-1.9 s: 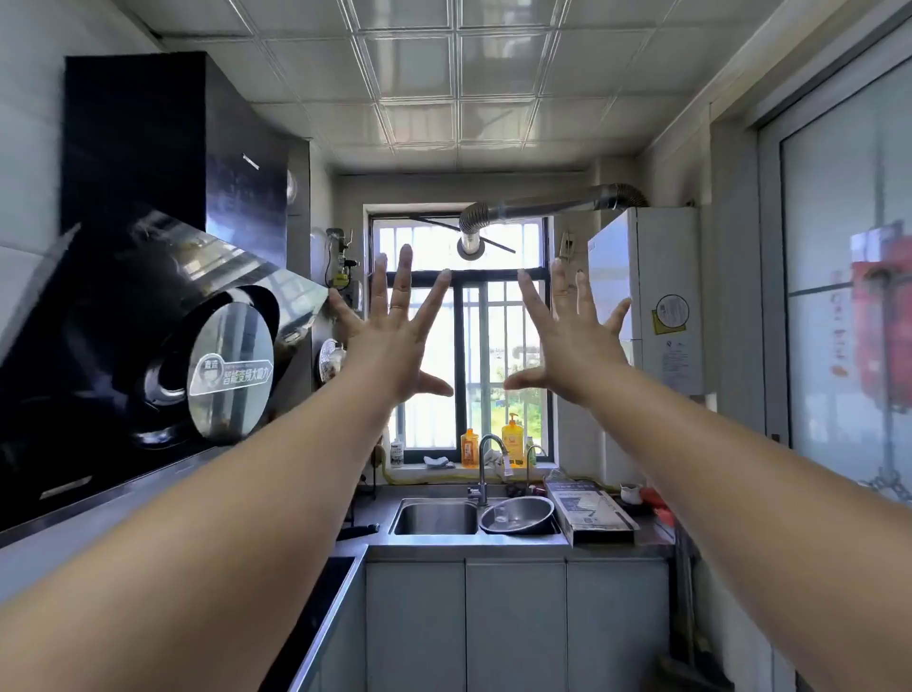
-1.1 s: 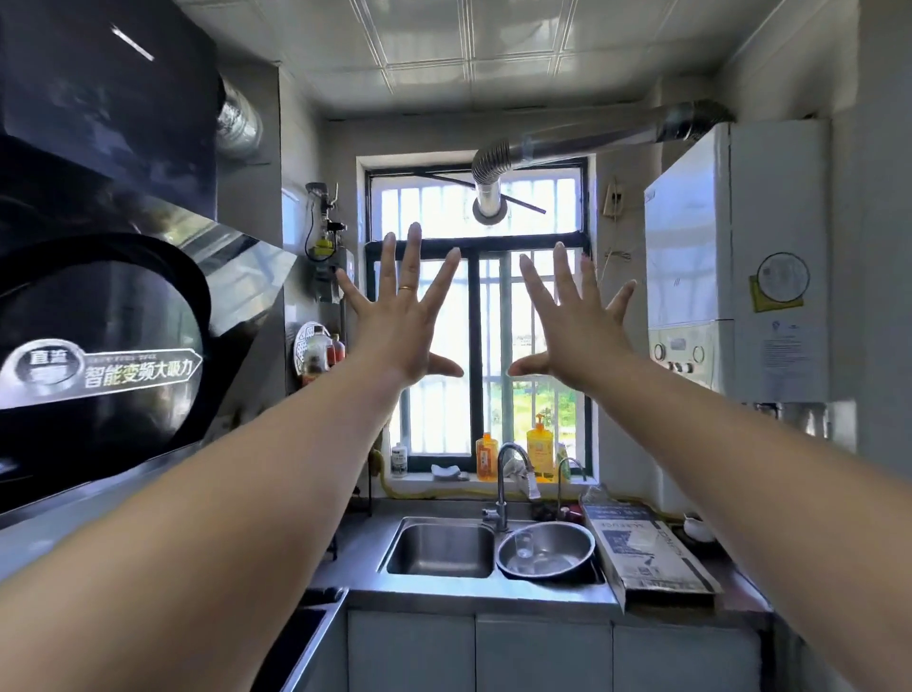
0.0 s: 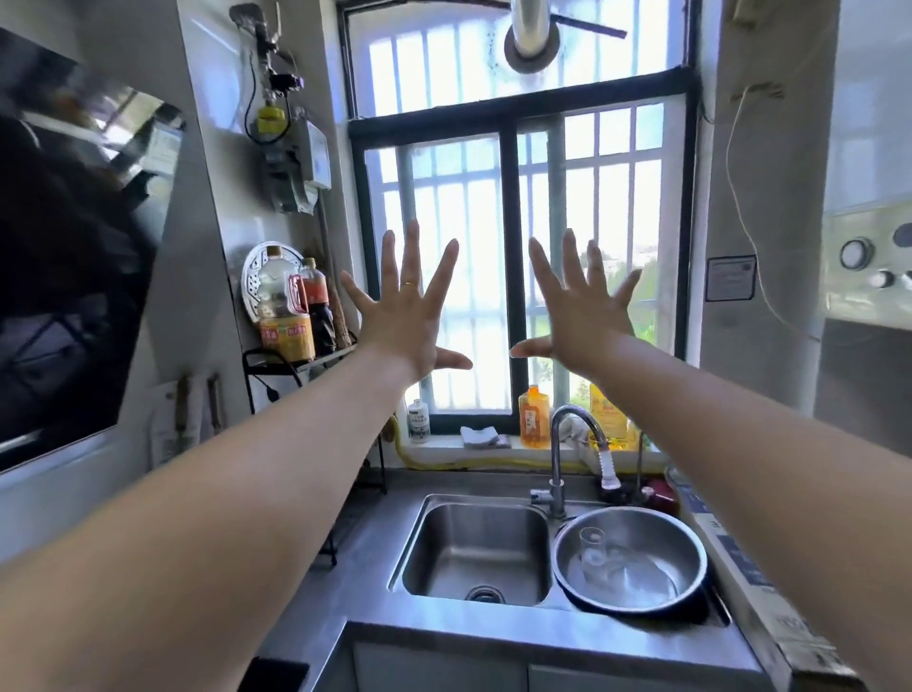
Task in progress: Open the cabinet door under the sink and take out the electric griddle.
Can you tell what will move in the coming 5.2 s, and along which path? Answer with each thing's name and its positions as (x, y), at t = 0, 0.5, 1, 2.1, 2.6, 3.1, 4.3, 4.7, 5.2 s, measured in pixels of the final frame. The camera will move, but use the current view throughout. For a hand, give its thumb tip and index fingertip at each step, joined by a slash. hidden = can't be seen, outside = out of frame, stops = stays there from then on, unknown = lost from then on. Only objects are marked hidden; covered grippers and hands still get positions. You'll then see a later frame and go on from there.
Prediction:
grey-green cabinet door: (439, 671) (439, 671) (439, 671) (439, 671) outside outside outside outside outside
left hand: (474, 360)/(448, 238) (491, 445)/(469, 361) (487, 586)/(462, 506) (455, 662)/(477, 680) (436, 647)/(470, 638) (472, 678)/(472, 689) outside outside outside
right hand: (507, 348)/(538, 235) (503, 447)/(520, 369) (490, 583)/(505, 508) outside outside outside/(515, 691) outside outside outside

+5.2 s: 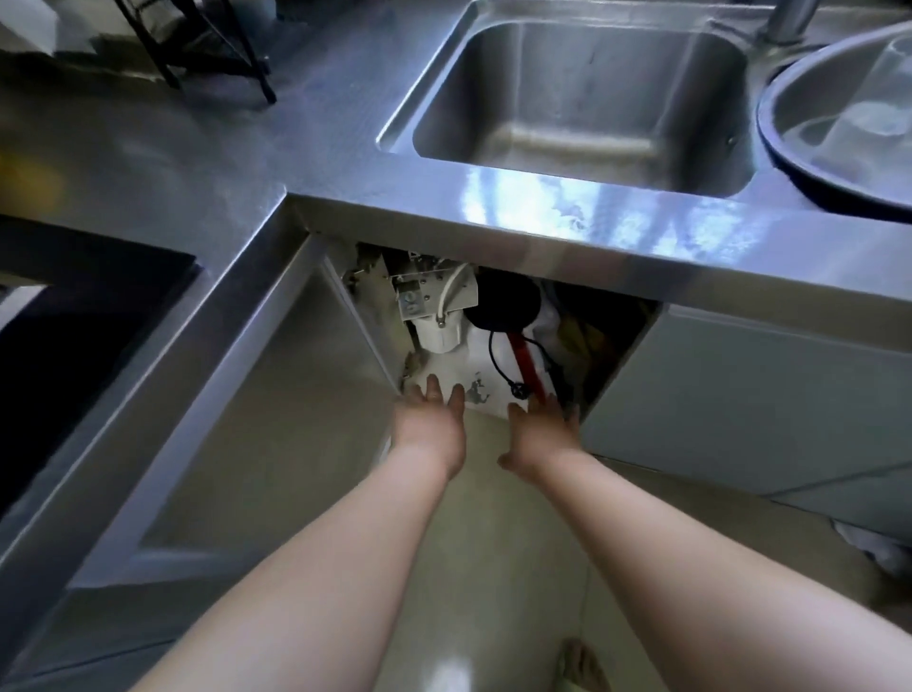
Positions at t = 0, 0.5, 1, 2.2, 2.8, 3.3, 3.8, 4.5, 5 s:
grey-green cabinet door: (264, 421) (264, 421) (264, 421) (264, 421) (264, 421) (264, 421) (264, 421) (347, 389) (419, 362)
red and black electric griddle: (509, 317) (509, 317) (507, 326) (498, 413) (527, 507) (492, 623) (474, 631) (519, 668) outside
white foam packaging holder: (496, 352) (496, 352) (495, 352) (481, 434) (501, 541) (465, 669) (435, 682) outside outside
black power plug with cord: (520, 390) (520, 390) (520, 390) (497, 522) (526, 685) outside outside outside outside
left hand: (455, 428)/(455, 377) (508, 382)/(473, 370) (511, 367)/(505, 384) (506, 509)/(495, 486) (536, 674)/(545, 626) outside (151, 661)/(115, 665) (231, 633)/(178, 606) (528, 579)/(462, 523)
right hand: (505, 450)/(514, 400) (520, 394)/(543, 369) (528, 361)/(555, 360) (524, 489)/(526, 500) (540, 628)/(556, 618) outside outside outside outside

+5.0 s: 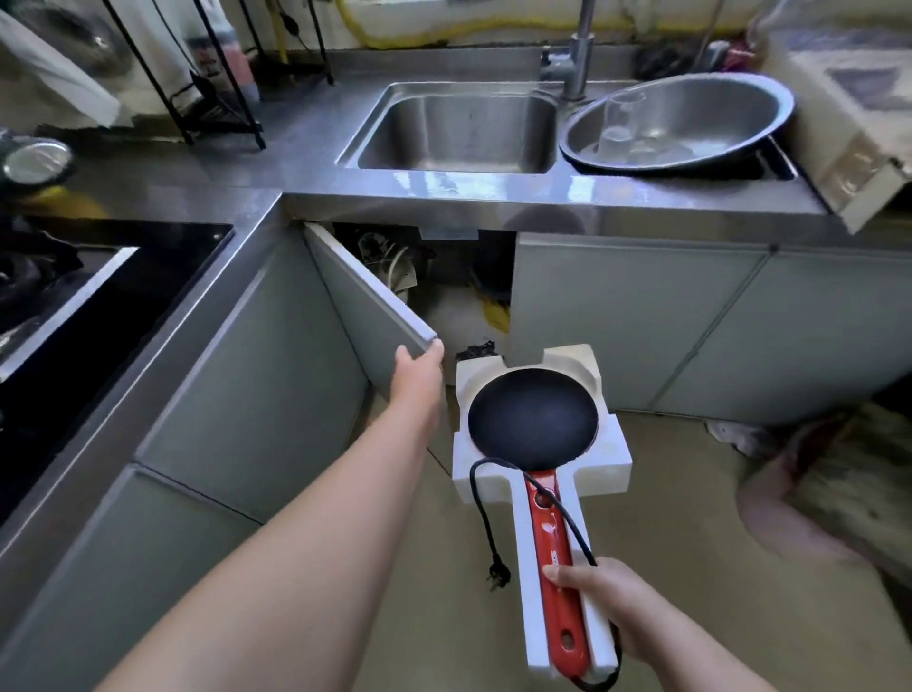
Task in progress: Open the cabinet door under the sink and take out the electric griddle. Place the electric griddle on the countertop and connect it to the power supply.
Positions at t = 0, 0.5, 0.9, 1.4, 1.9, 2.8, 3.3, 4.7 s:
grey-green cabinet door: (378, 325) (392, 333) (399, 322) (389, 302) (389, 297) (390, 305) stops
red and black electric griddle: (536, 445) (608, 403) (606, 395) (595, 389) (603, 376) (630, 416) (644, 499) hidden
white foam packaging holder: (510, 481) (580, 436) (577, 426) (567, 415) (573, 403) (601, 456) (611, 578) hidden
black power plug with cord: (499, 574) (578, 510) (568, 494) (544, 478) (550, 466) (594, 567) hidden hidden
left hand: (435, 337)/(405, 343) (497, 297)/(469, 291) (512, 290)/(491, 256) (497, 261)/(491, 234) (510, 276)/(509, 234) (545, 462)/(479, 466) (633, 629)/(647, 686) unknown
right hand: (542, 580)/(542, 575) (619, 529)/(605, 531) (608, 514)/(604, 519) (588, 501)/(594, 503) (588, 485)/(595, 488) (643, 570)/(634, 564) outside unknown

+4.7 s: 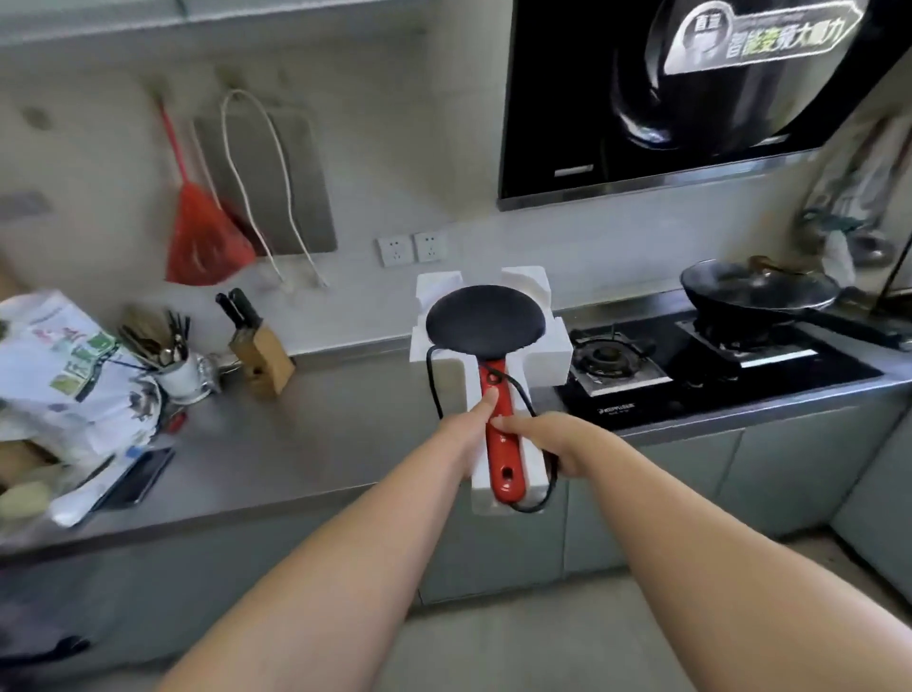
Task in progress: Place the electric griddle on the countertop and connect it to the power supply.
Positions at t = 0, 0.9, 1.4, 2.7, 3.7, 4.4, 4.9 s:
red and black electric griddle: (487, 342) (391, 369) (396, 371) (392, 366) (392, 366) (393, 361) (392, 357)
white foam packaging holder: (467, 368) (375, 386) (385, 387) (382, 381) stops
black power plug with cord: hidden (364, 465) hidden (374, 443) hidden (432, 400) (424, 405)
left hand: (501, 382)/(501, 419) (391, 394)/(392, 424) (403, 392)/(408, 422) (367, 381)/(375, 379) (379, 405)/(387, 412) (397, 392)/(402, 410) (388, 403)/(395, 409)
right hand: (487, 425)/(495, 441) (395, 417)/(405, 419) (412, 409)/(417, 412) (411, 382)/(430, 373) (420, 410)/(429, 414) (416, 375)/(417, 384) (383, 386)/(405, 393)

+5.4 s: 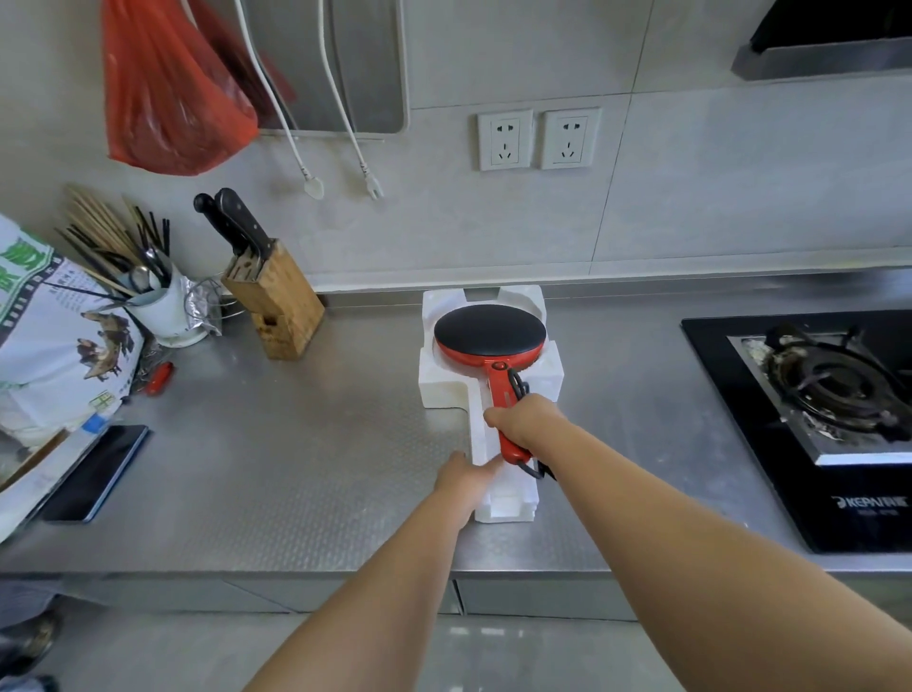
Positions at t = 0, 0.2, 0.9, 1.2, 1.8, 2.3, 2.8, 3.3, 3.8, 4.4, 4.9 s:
red and black electric griddle: (493, 351) (495, 347) (526, 333) (512, 336) (501, 349) (498, 354) (501, 353) (509, 354) stops
white foam packaging holder: (473, 387) (478, 384) (382, 389) (369, 390) (357, 328) stops
black power plug with cord: (546, 469) (568, 480) (571, 486) (556, 477) (559, 477) (562, 477) (559, 482) (576, 445) (554, 259) (583, 158) (573, 152)
left hand: (504, 448)/(473, 458) (494, 467)/(479, 473) (369, 480)/(362, 490) (351, 473)/(314, 462) (511, 398)/(516, 424) (529, 420)/(527, 425) (540, 428)/(532, 413) (577, 457)/(581, 437) (560, 269)/(566, 263) (580, 165)/(592, 151) (569, 162)/(563, 153)
right hand: (492, 413)/(512, 421) (510, 420)/(526, 427) (528, 418)/(542, 429) (517, 416)/(533, 426) (512, 422)/(523, 426) (562, 424)/(558, 439) (586, 441)/(588, 434) (612, 389)/(598, 357) (566, 280)/(564, 264) (579, 177)/(595, 173) (569, 173)/(582, 163)

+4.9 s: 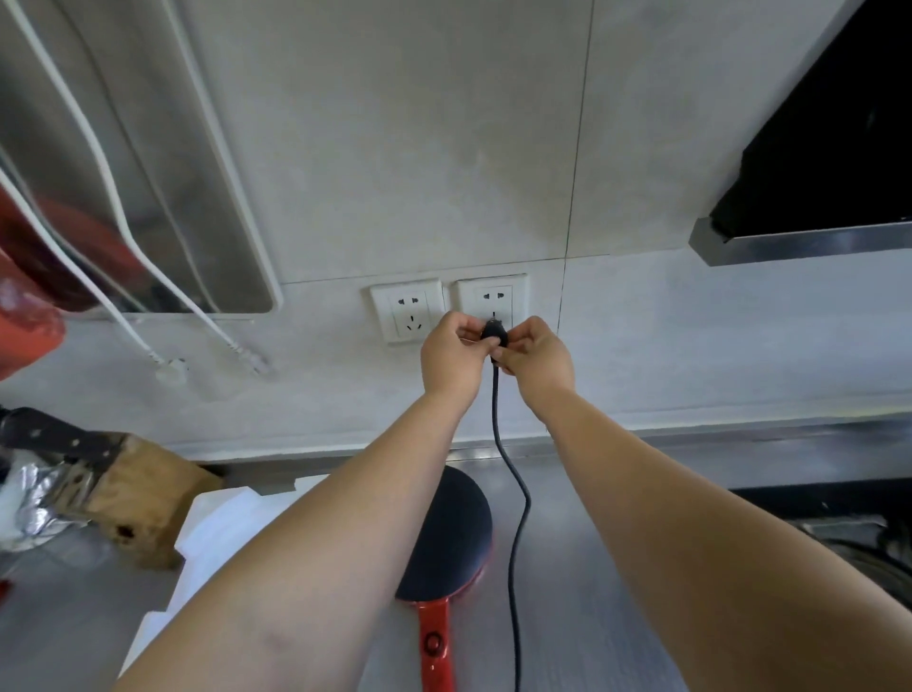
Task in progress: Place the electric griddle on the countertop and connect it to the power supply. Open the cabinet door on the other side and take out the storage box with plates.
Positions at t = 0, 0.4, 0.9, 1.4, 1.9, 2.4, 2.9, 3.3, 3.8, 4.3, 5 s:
white foam packaging holder: (228, 542) (228, 542) (228, 542) (228, 542) (228, 542) (228, 542) (251, 639) (247, 650) (316, 611) (726, 626) outside
left hand: (494, 338)/(485, 329) (493, 338)/(483, 330) (495, 330)/(474, 333) (484, 336)/(470, 342) (360, 488)/(320, 444) outside/(139, 623) outside outside outside outside outside
right hand: (494, 351)/(509, 343) (497, 346)/(509, 339) (502, 337)/(516, 342) (501, 338)/(511, 341) (397, 480)/(455, 422) outside/(311, 599) outside outside outside outside outside

